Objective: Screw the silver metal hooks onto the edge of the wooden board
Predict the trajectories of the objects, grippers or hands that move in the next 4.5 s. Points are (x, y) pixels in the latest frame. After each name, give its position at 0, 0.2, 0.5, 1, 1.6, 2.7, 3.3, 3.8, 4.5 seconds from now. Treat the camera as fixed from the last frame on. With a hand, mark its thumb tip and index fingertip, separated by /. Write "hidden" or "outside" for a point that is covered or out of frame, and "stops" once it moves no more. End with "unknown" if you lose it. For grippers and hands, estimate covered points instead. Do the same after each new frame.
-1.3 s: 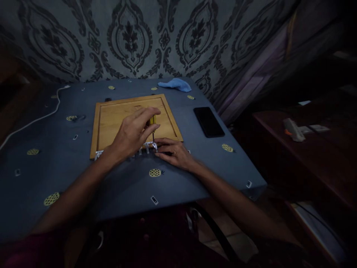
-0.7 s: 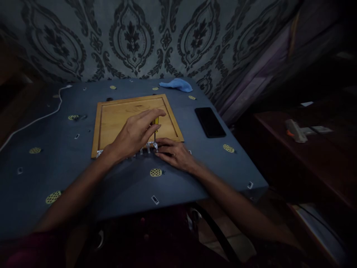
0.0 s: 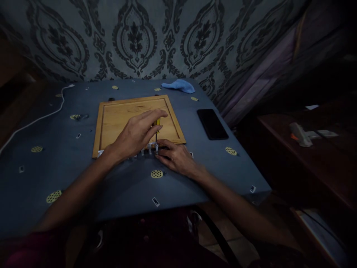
left hand: (160, 126)/(169, 116) (160, 125)/(169, 116) (160, 125)/(169, 116) (161, 126)/(172, 119) (163, 128)/(170, 119) (164, 126)/(166, 115) (170, 104)/(167, 119) (174, 104)/(169, 112) (170, 114)/(157, 117)

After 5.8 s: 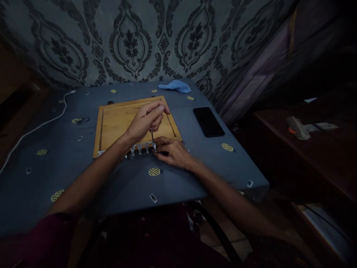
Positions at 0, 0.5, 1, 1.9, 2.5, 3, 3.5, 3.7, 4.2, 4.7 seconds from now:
yellow and black screwdriver: (152, 127) (153, 126) (152, 127) (148, 127) (133, 122) (115, 132) (118, 138) (119, 139) (122, 139) (118, 140)
left hand: (170, 104)/(166, 113) (171, 97)/(167, 114) (168, 98)/(163, 114) (162, 102)/(159, 114) (137, 114)/(136, 106) (108, 121)/(108, 121) (113, 129)/(113, 129) (115, 130)/(115, 130) (114, 129)/(116, 131) (86, 127)/(83, 124)
right hand: (155, 153)/(154, 155) (155, 154)/(154, 155) (155, 153)/(154, 155) (156, 153)/(152, 151) (160, 150)/(164, 158) (158, 152)/(159, 152) (155, 152)/(158, 156) (155, 151)/(159, 156) (157, 148)/(157, 150) (160, 145)/(159, 148)

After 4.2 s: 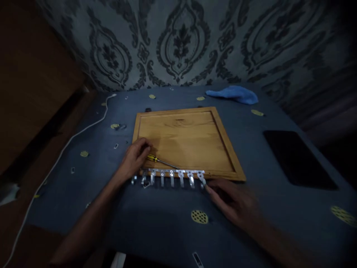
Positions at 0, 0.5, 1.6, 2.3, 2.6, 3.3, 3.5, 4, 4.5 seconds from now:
left hand: (150, 147)/(151, 148) (121, 135)/(118, 131) (128, 144)/(125, 139) (118, 142)/(124, 142) (127, 140)/(129, 138) (209, 173)/(205, 173) (209, 174)/(205, 174) (206, 175)/(204, 174) (213, 177)/(209, 171)
right hand: (207, 187)/(206, 189) (210, 182)/(206, 183) (211, 176)/(209, 183) (212, 180)/(208, 183) (214, 180)/(204, 167) (217, 184)/(207, 163) (220, 184)/(220, 157) stops

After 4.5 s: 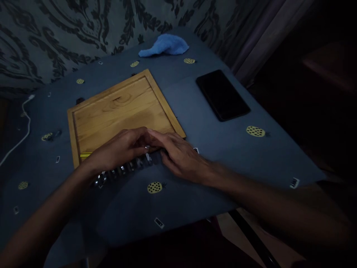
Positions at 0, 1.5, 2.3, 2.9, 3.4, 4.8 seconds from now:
yellow and black screwdriver: (99, 155) (94, 152) (109, 150) (111, 151) (115, 154) (119, 142)
left hand: (152, 148)/(153, 143) (89, 158)/(89, 152) (110, 151)/(96, 145) (112, 151)/(97, 136) (116, 154)/(105, 138) (129, 138)/(114, 116)
right hand: (163, 151)/(143, 129) (162, 161)/(143, 157) (161, 161)/(144, 158) (161, 161)/(142, 157) (160, 162)/(144, 156) (148, 139)/(137, 130)

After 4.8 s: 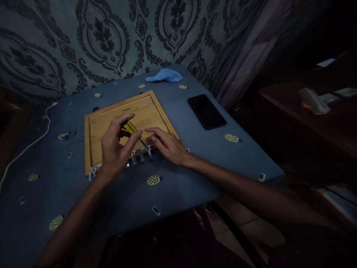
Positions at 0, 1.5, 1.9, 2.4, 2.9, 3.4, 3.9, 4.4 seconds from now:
left hand: (141, 131)/(134, 115) (137, 130)/(133, 116) (139, 131)/(136, 117) (142, 135)/(141, 119) (144, 137)/(145, 123) (144, 136)/(143, 120) stops
right hand: (152, 137)/(143, 131) (154, 157)/(147, 154) stops

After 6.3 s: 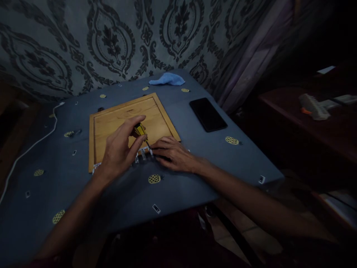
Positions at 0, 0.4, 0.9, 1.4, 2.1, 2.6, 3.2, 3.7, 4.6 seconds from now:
left hand: (146, 135)/(146, 117) (147, 132)/(148, 116) (146, 130)/(146, 113) (148, 132)/(147, 115) (148, 134)/(149, 116) (149, 136)/(150, 119) (150, 133)/(151, 120) (158, 112)/(151, 122) (155, 107)/(150, 122)

